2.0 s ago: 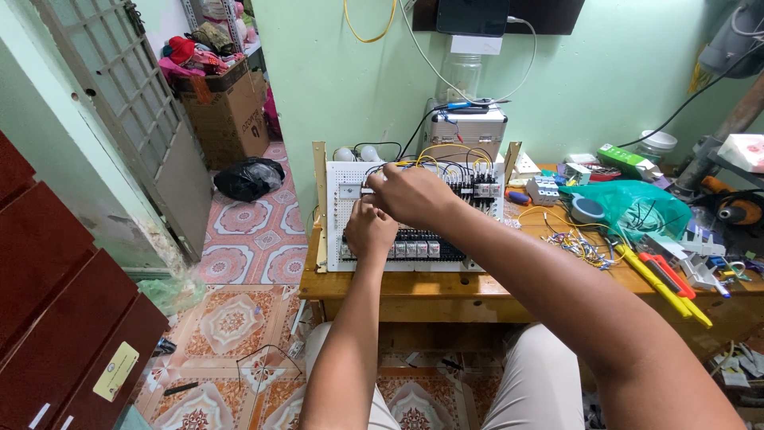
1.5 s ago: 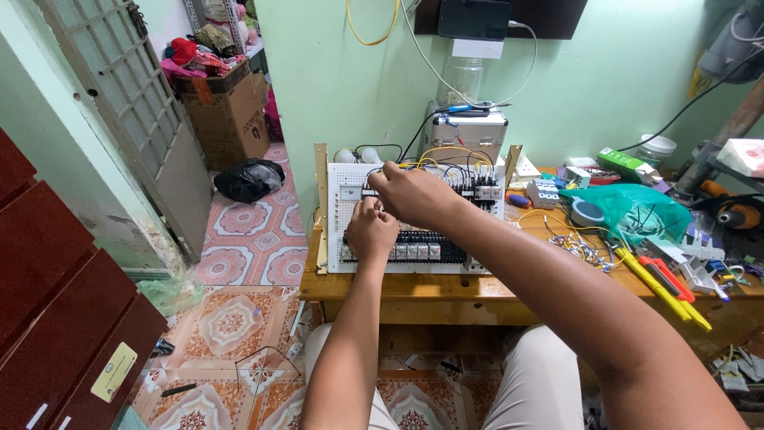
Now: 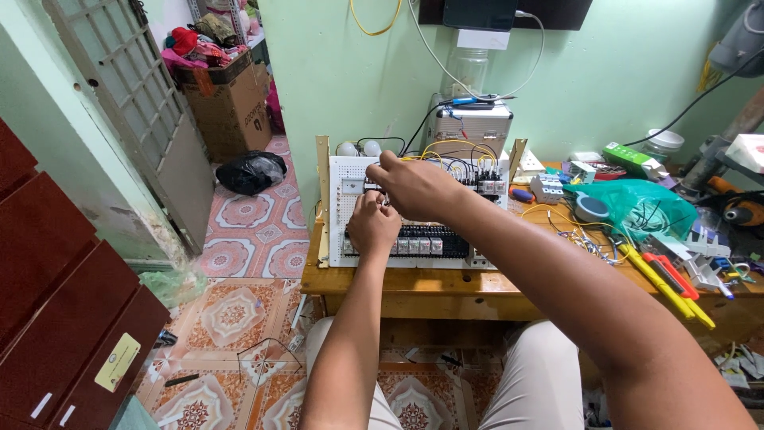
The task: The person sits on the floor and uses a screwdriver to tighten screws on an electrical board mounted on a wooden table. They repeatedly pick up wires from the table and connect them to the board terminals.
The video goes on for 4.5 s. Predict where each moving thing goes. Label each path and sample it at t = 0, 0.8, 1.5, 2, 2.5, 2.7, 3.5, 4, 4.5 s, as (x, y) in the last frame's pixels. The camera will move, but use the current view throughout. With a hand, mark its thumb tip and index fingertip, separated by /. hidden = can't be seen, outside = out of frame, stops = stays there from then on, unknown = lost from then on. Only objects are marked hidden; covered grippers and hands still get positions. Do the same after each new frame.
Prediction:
orange and blue screwdriver: hidden hidden hidden hidden hidden hidden outside (678, 392) (641, 342)
short wire with white ends: hidden hidden hidden hidden hidden hidden (598, 234) (573, 232) (390, 188)
left hand: (382, 211)/(382, 204) (382, 212)/(382, 203) (383, 211)/(383, 203) (395, 208)/(387, 203) (390, 211)/(386, 208) (392, 212)/(387, 205) (592, 231)/(607, 227) (580, 236)/(579, 229) (398, 186)/(394, 185)
right hand: (388, 190)/(380, 181) (393, 192)/(384, 184) (382, 190)/(392, 180) (378, 195)/(379, 184) (388, 188)/(393, 182) (396, 196)/(402, 188) outside unknown

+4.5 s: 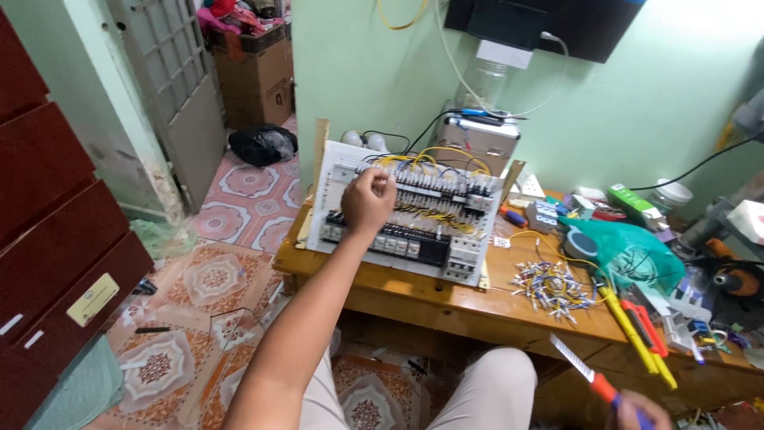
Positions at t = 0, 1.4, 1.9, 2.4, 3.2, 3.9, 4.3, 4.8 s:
orange and blue screwdriver: (603, 387) (385, 179) hidden hidden hidden hidden hidden hidden
left hand: (391, 181)/(388, 179) (375, 194)/(376, 198) (376, 197)/(375, 201) (376, 196)/(378, 202) (377, 197)/(379, 201) stops
right hand: (611, 408)/(614, 397) (381, 184)/(387, 170) (364, 180)/(393, 183) (370, 185)/(365, 176) (373, 193)/(370, 186) (366, 184)/(363, 172) (368, 187)/(356, 173) (375, 187)/(363, 174)

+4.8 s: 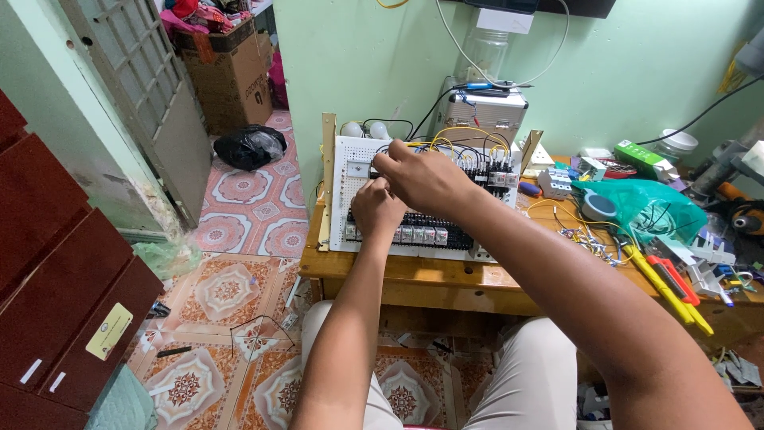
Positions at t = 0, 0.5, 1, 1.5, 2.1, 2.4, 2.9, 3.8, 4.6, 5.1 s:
right hand: (397, 181)/(382, 170) (400, 180)/(385, 172) (413, 186)/(393, 175) (412, 177)/(406, 177) (399, 185)/(394, 167) (401, 182)/(391, 168) (406, 179)/(391, 165) (407, 185)/(400, 176) (411, 179)/(412, 173) (397, 179)/(410, 168)

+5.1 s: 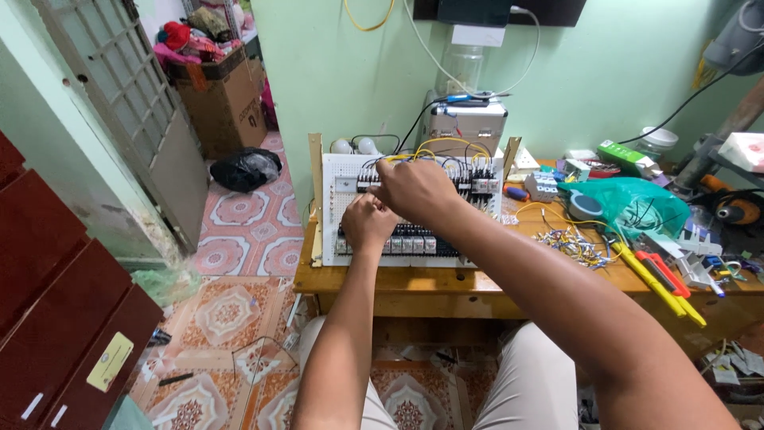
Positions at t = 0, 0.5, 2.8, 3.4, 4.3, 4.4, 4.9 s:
orange and blue screwdriver: hidden hidden (596, 313) (401, 189) (383, 190) (382, 189) hidden
left hand: (383, 207)/(383, 212) (387, 206)/(385, 210) (387, 190)/(386, 192) (383, 205)/(378, 204) stops
right hand: (380, 192)/(392, 181) (375, 195)/(376, 180) (606, 342)/(611, 324) (396, 192)/(402, 178) (379, 197)/(392, 187) (379, 195)/(401, 192) (387, 194)/(384, 181)

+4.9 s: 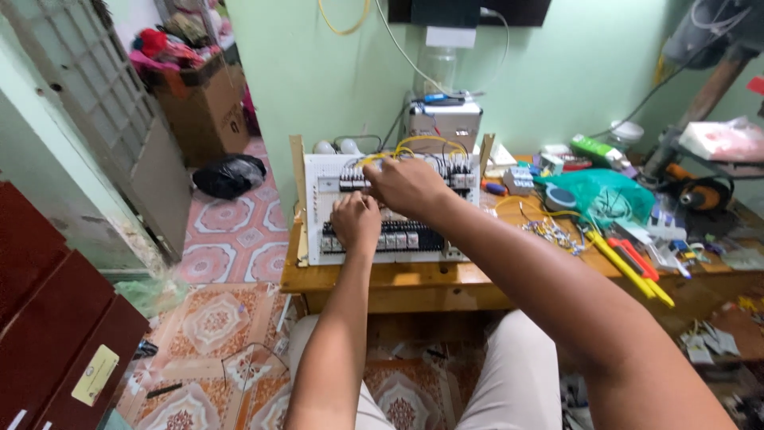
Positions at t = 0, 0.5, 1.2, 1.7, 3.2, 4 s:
right hand: (373, 189)/(370, 177) (364, 200)/(353, 186) (373, 191)/(357, 186) (370, 196)/(356, 186) (375, 189)/(370, 179) (372, 189)/(368, 177)

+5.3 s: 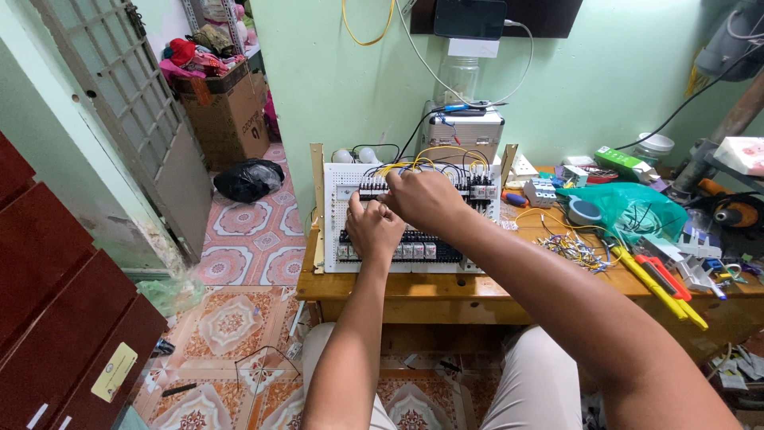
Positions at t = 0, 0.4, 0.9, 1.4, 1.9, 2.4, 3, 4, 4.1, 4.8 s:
orange and blue screwdriver: hidden hidden hidden hidden (530, 355) (531, 416) (529, 378) (334, 206) (348, 202) (384, 201)
left hand: (386, 216)/(382, 214) (391, 212)/(387, 212) (388, 213)/(387, 220) (391, 215)/(389, 220) (417, 205)/(415, 205) (580, 267)/(583, 270) (560, 343)/(563, 319) (349, 207)/(321, 194) (364, 202)/(334, 185) (392, 208)/(389, 180)
right hand: (401, 197)/(402, 193) (390, 204)/(396, 192) (387, 199)/(400, 194) (384, 189)/(412, 190) (561, 347)/(550, 368) (556, 402)/(540, 416) (549, 377)/(541, 370) (380, 234)/(388, 241) stops

